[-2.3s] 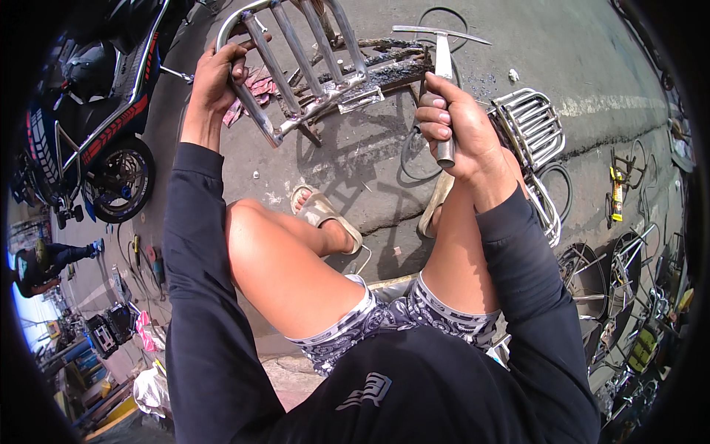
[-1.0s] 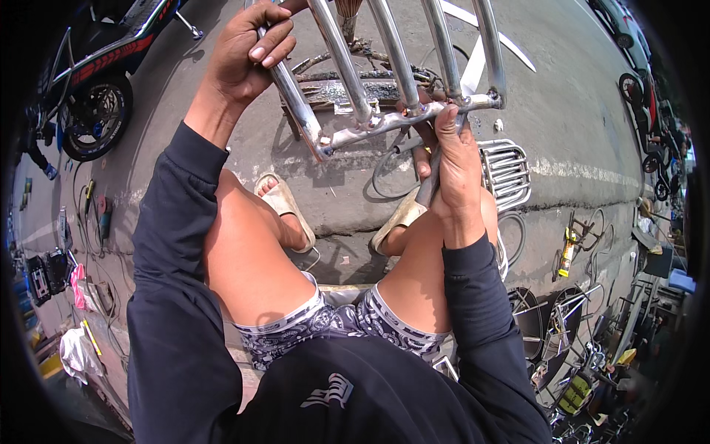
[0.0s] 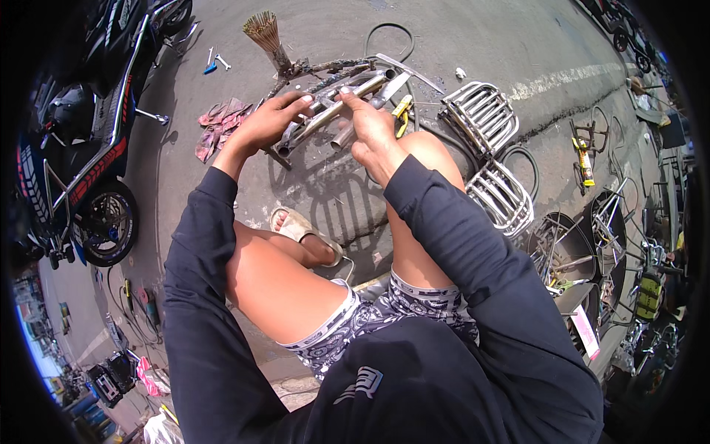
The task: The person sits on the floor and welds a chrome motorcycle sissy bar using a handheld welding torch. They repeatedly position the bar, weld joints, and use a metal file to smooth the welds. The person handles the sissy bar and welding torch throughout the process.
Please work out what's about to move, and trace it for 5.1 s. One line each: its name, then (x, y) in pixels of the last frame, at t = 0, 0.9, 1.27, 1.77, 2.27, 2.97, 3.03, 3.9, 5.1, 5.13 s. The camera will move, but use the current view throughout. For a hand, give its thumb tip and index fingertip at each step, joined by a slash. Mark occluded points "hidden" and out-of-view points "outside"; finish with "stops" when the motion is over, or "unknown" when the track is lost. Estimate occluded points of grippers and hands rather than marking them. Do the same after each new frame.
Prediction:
chrome sissy bar frame: (331, 109) (280, 81) (305, 83) (315, 77) (274, 65) (295, 80) (294, 78) (294, 82) (308, 62) (309, 61)
T-shaped metal chipping hammer: (383, 97) (391, 68) (426, 61) (435, 56) (478, 21) (371, 113) (371, 115) (370, 148) (404, 95) (411, 97)
left hand: (310, 119)/(307, 102) (190, 93)/(221, 79) (193, 98)/(245, 75) (204, 88)/(255, 72) (236, 56)/(232, 58) (280, 59)/(268, 53) (282, 60)/(270, 53) (294, 46)/(281, 47) (299, 56)/(288, 41) (302, 57)/(292, 42)
right hand: (344, 91)/(346, 94) (375, 69)/(362, 69) (407, 63)/(389, 65) (421, 59)/(396, 58) (469, 48)/(460, 55) (383, 130)/(382, 120) (384, 131)/(384, 123) (396, 150)/(383, 134) (391, 116)/(395, 115) (390, 114)/(394, 113)

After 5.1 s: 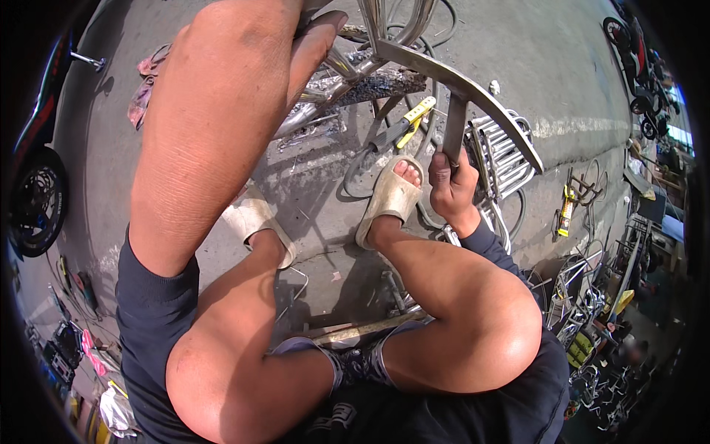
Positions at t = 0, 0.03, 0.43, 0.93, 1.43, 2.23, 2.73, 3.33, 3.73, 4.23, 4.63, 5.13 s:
chrome sissy bar frame: (349, 50) (355, 49) (380, 44) (361, 49) (341, 55) (321, 34) (313, 35) (221, 61) (262, 131) (276, 145) (273, 138) (269, 141)
T-shaped metal chipping hammer: (455, 131) (467, 144) (426, 121) (400, 160) (413, 136) (413, 109) (425, 99) (444, 117) (478, 119) (429, 138) (437, 147) (416, 150)
left hand: (331, 24)/outside (340, 30)/outside (355, 35)/outside (383, 8)/outside (423, 6)/outside outside outside (151, 44)/(149, 32) (233, 191)/(246, 186) (233, 203)/(251, 186) (230, 199)/(242, 180) (227, 195)/(235, 179)
right hand: (425, 154)/(429, 151) (427, 156)/(431, 152) (422, 161)/(425, 159) (417, 174)/(423, 164) (402, 156)/(409, 147) (418, 134)/(427, 129) (424, 142)/(428, 138) (428, 152)/(425, 150) (450, 149)/(446, 158) (421, 171)/(422, 169) (425, 176)/(425, 172) (419, 177)/(421, 173)

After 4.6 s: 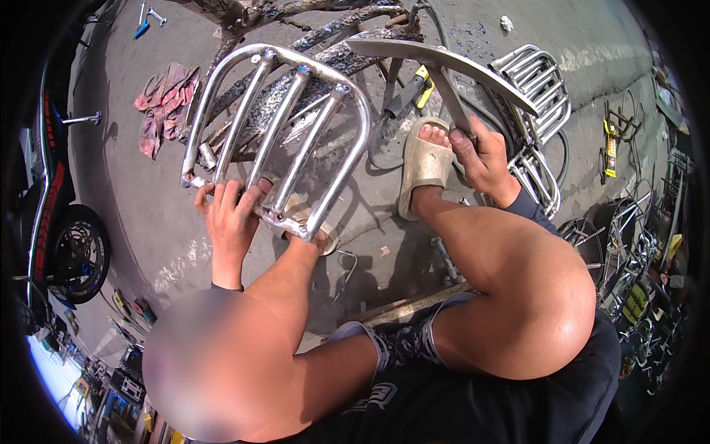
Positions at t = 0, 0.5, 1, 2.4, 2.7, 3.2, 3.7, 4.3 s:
T-shaped metal chipping hammer: (453, 102) (434, 111) (410, 98) (492, 126) (474, 108) (461, 113) (425, 126) (425, 126)
yellow welding electrode holder: (416, 88) (416, 88) (416, 88) (416, 88) (416, 88) (421, 71) (594, 52) (403, 152)
left hand: (253, 204)/(258, 183) (251, 199)/(253, 182) (256, 198)/(260, 180) (258, 201)/(265, 179) (257, 203)/(267, 180) (250, 210)/(260, 190) (271, 197)/(270, 180) (257, 191)/(274, 168)
right hand: (448, 137)/(448, 132) (443, 139)/(444, 134) (411, 124)/(419, 118) (484, 141)/(490, 147) (465, 104)/(472, 105) (414, 73)/(422, 91) (601, 73)/(573, 49) (437, 206)/(506, 93)

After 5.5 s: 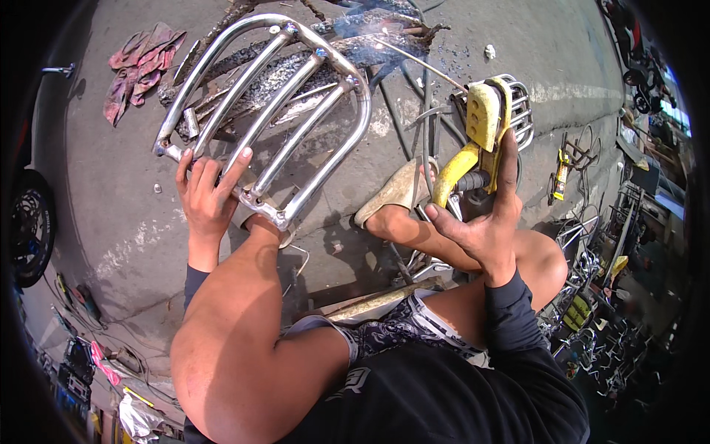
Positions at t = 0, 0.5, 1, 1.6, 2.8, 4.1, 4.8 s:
yellow welding electrode holder: (477, 150) (457, 170) (452, 168) (454, 168) (452, 166) (446, 167) (443, 165)
right hand: (430, 205)/(507, 127) (423, 233)/(486, 150) (422, 231)/(480, 148) (420, 228)/(478, 150) (418, 230)/(482, 145) (418, 225)/(471, 147) (416, 227)/(471, 146)

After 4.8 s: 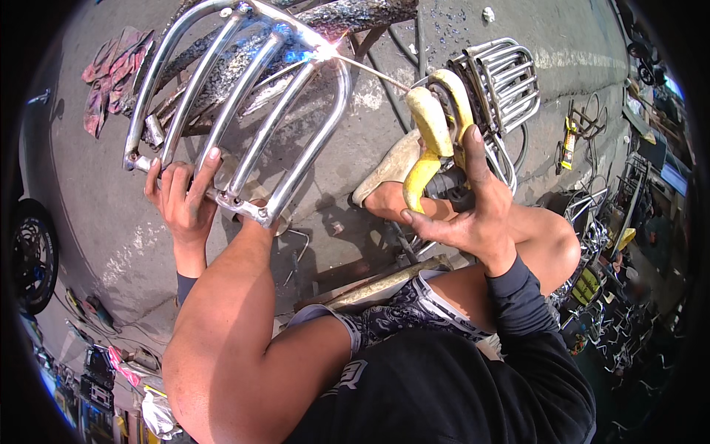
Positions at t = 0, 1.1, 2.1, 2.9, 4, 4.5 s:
chrome sissy bar frame: (240, 105) (239, 107) (239, 106) (236, 42) (201, 55) (266, 110)
yellow welding electrode holder: (440, 144) (438, 146) (437, 148) (570, 200) (309, 132) (301, 135)
left hand: (203, 163)/(218, 145) (205, 163)/(218, 146) (204, 165)/(218, 147) (116, 110)/(92, 91) (131, 162)/(77, 146) (170, 186)/(127, 174)
right hand: (413, 214)/(473, 122) (409, 213)/(470, 121) (411, 215)/(475, 122) (440, 202)/(541, 124) (323, 172)/(317, 141) (417, 110)/(436, 110)

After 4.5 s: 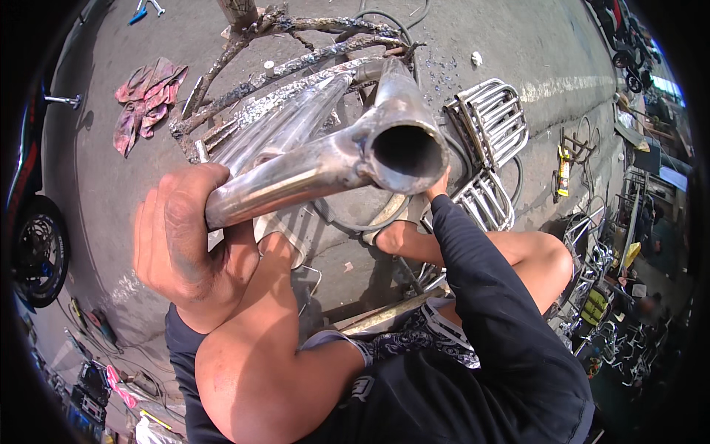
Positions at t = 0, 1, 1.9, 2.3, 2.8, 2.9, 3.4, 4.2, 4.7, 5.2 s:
chrome sissy bar frame: (316, 139) (316, 72) (314, 65) (313, 60) (316, 62) (315, 67) (321, 70) (329, 78) (316, 69) (321, 68)
T-shaped metal chipping hammer: (434, 158) (434, 172) (438, 162) (419, 120) (430, 133) (405, 124) (443, 169) (406, 118) (412, 119) (419, 122)
yellow welding electrode holder: (322, 172) (300, 172) stops
left hand: (236, 185)/(218, 161) (235, 138)/(194, 111) (242, 118)/(209, 73) (249, 124)/(216, 72) (244, 133)/(216, 87) (245, 135)/(224, 95) (253, 135)/(222, 99) (255, 130)/(215, 88) (244, 135)/(215, 90) (250, 135)/(225, 93)
right hand: (418, 154)/(436, 153) (421, 182)/(426, 168) (412, 154)/(413, 142) (405, 146)/(410, 136) (403, 144)/(410, 131) (397, 142)/(405, 127) (406, 150)/(410, 145) (401, 141)/(405, 135) (403, 146)/(409, 137) (406, 154)/(409, 147)

